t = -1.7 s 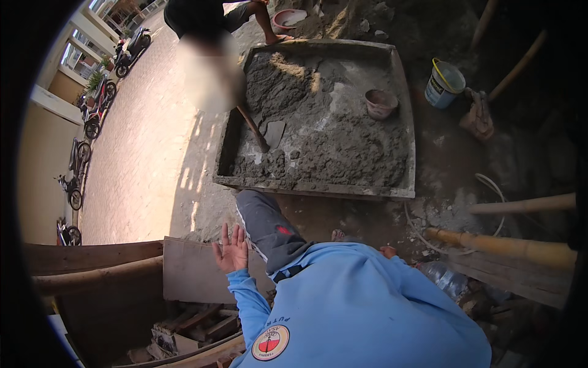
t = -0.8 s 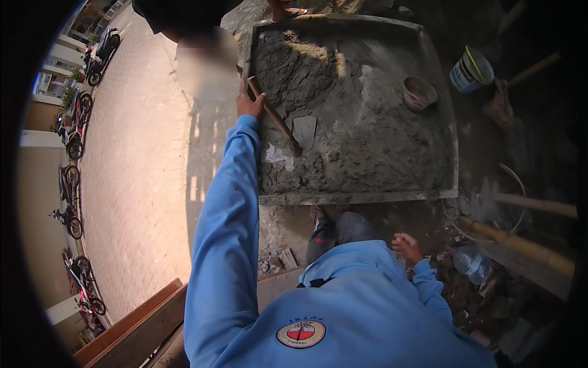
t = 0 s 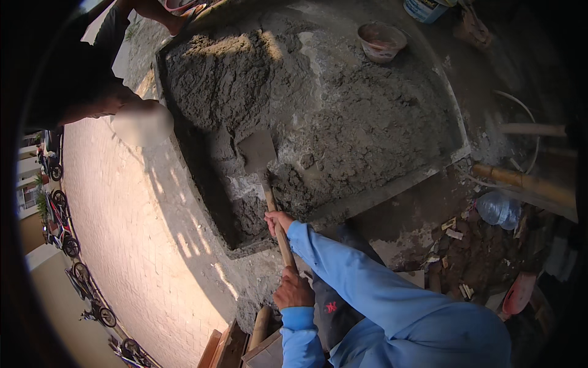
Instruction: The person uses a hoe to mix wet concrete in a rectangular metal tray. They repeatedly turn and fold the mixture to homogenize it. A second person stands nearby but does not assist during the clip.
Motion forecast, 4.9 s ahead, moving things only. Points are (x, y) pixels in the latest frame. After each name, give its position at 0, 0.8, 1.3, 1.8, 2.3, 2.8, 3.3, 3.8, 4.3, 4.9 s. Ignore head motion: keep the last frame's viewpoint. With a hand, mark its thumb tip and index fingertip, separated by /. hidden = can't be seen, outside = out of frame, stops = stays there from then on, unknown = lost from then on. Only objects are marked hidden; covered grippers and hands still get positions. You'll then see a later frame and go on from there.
wooden-handled hoe: (272, 206) (367, 182) (367, 186) (352, 209) (340, 194) (310, 136) (342, 202) (331, 214) (346, 207) (324, 232)
left hand: (306, 279)/(292, 275) (324, 282)/(318, 275) (319, 289)/(314, 279) (332, 323)/(326, 315) (324, 303)/(318, 293) (306, 242)/(297, 234) (324, 333)/(318, 325) (322, 308)/(316, 300) (303, 325)/(297, 318) (304, 346)/(298, 339)
right hand: (260, 212)/(261, 221) (346, 188)/(349, 194) (337, 195)/(346, 198) (323, 239)/(330, 237) (314, 208)/(316, 209) (276, 136)/(282, 141) (302, 240)/(311, 242) (301, 215)/(306, 218) (276, 262)/(286, 261) (291, 263)/(297, 266)

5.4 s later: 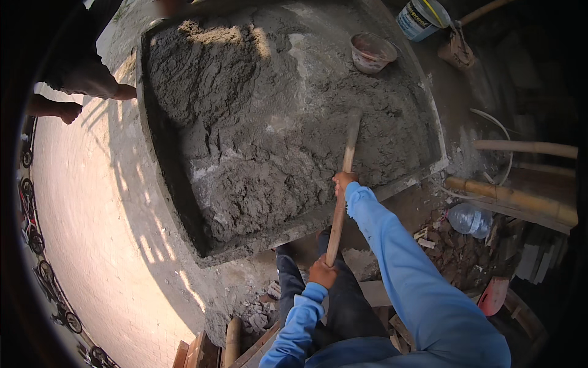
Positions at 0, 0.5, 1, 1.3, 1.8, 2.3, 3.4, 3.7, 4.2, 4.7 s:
wooden-handled hoe: (345, 175) (398, 179) (337, 205) (354, 201) (338, 184) (330, 132) (295, 210) (334, 150) (327, 229) (296, 221)
left hand: (337, 262)/(331, 254) (319, 295)/(318, 286) (307, 316)/(301, 307) (301, 320)/(298, 310) (322, 301)/(317, 294) (338, 247)/(327, 243) (304, 316)/(297, 303) (352, 253)/(345, 246) (312, 346)/(306, 335) (288, 326)/(281, 317)
right hand: (335, 177)/(336, 179) (369, 193)/(378, 199) (321, 212)/(324, 216) (329, 225)/(336, 227) (323, 199)/(328, 201) (318, 131)/(319, 133) (284, 217)/(289, 219) (323, 153)/(324, 156) (309, 240)/(315, 241) (281, 233)/(286, 236)

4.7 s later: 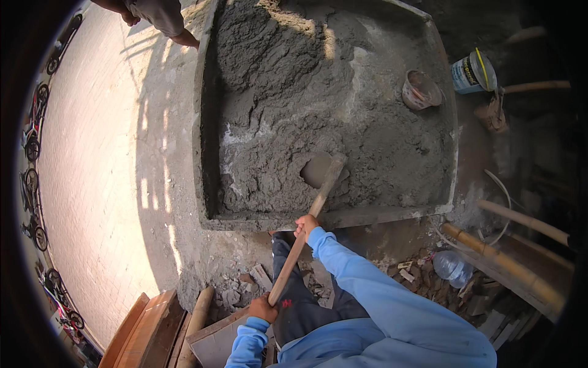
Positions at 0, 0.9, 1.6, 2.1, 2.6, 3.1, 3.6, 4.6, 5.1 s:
wooden-handled hoe: (313, 213) (391, 144) (353, 217) (343, 190) (389, 87) (342, 179) (331, 245) (313, 217) (311, 205)
left hand: (273, 307)/(268, 297) (388, 218)/(382, 211) (269, 300)/(271, 291) (302, 281)/(298, 270) (385, 137)/(381, 134) (333, 269)/(322, 261) (262, 325)/(260, 317) (290, 325)/(284, 315) (272, 299)/(269, 289)
right hand: (296, 220)/(299, 224) (381, 151)/(385, 153) (330, 221)/(335, 227) (324, 199)/(326, 202) (380, 90)/(379, 97) (330, 178)/(331, 182) (303, 250)/(306, 254) (295, 228)/(300, 232) (295, 208)/(297, 212)

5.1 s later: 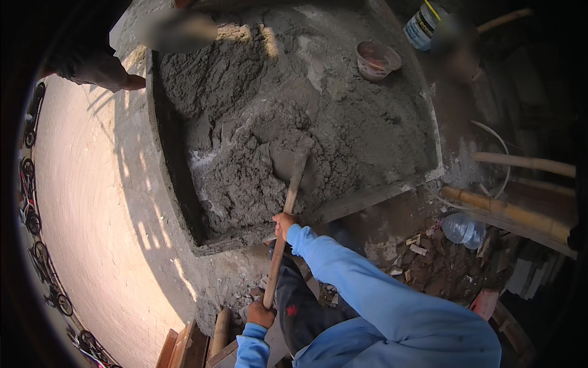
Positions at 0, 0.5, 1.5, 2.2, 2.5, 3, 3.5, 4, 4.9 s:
wooden-handled hoe: (288, 209) (363, 170) (377, 182) (377, 184) (347, 196) (355, 142) (314, 210) (286, 207) (318, 203)
left hand: (273, 310)/(268, 301) (340, 256)/(334, 250) (330, 256)/(327, 244) (316, 243)/(317, 232) (278, 284)/(276, 272) (319, 255)/(310, 246) (278, 325)/(273, 311) (294, 312)/(292, 306) (332, 328)/(324, 316)
right hand: (274, 216)/(276, 219) (355, 168)/(353, 170) (368, 175)/(367, 177) (370, 174)/(371, 177) (333, 191)/(336, 194) (342, 135)/(347, 140) (295, 217)/(302, 222) (278, 214)/(279, 216) (302, 215)/(309, 217)

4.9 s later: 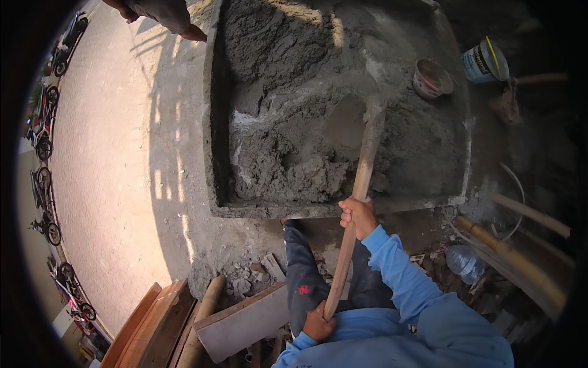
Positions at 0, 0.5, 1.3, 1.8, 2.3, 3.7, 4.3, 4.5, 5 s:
wooden-handled hoe: (359, 193) (338, 203) (372, 171) (398, 170) (452, 160) (408, 199) (382, 193) (381, 212) (369, 195)
left hand: (336, 317)/(331, 303) (318, 303)/(313, 293) (321, 268)/(322, 256) (366, 264)/(363, 259) (391, 235)/(389, 229) (331, 284)/(332, 274) (362, 278)/(353, 269) (333, 307)/(330, 293) (349, 294)/(345, 286)
right hand: (342, 200)/(348, 203) (328, 200)/(330, 202) (356, 173)/(359, 176) (386, 168)/(388, 170) (445, 152)/(447, 154) (390, 199)/(393, 203) (366, 186)/(365, 188) (370, 203)/(374, 207) (356, 198)/(358, 199)

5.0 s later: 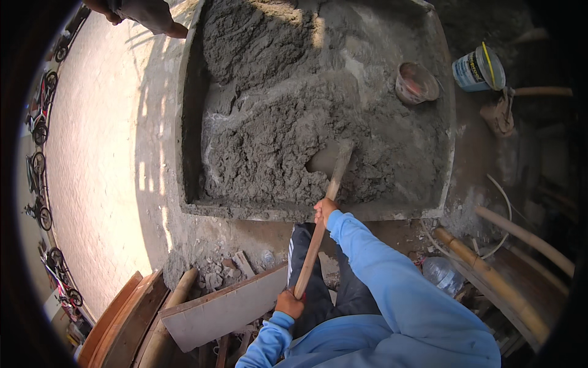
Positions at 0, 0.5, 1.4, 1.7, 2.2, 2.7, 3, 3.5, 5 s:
wooden-handled hoe: (328, 202) (337, 134) (394, 165) (383, 188) (401, 191) (374, 209) (427, 152) (386, 224) (442, 164)
left hand: (299, 300)/(297, 292) (335, 239)/(328, 232) (409, 238)/(404, 235) (362, 303)/(359, 295) (415, 263)/(411, 260) (338, 322)/(337, 318) (421, 248)/(417, 240) (363, 326)/(359, 322) (425, 245)/(422, 241)
right hand: (315, 204)/(316, 206) (328, 129)/(328, 130) (384, 159)/(384, 161) (367, 199)/(373, 199) (391, 189)/(391, 191) (362, 230)/(367, 230) (420, 149)/(421, 150) (370, 233)/(376, 232) (432, 164)/(434, 168)

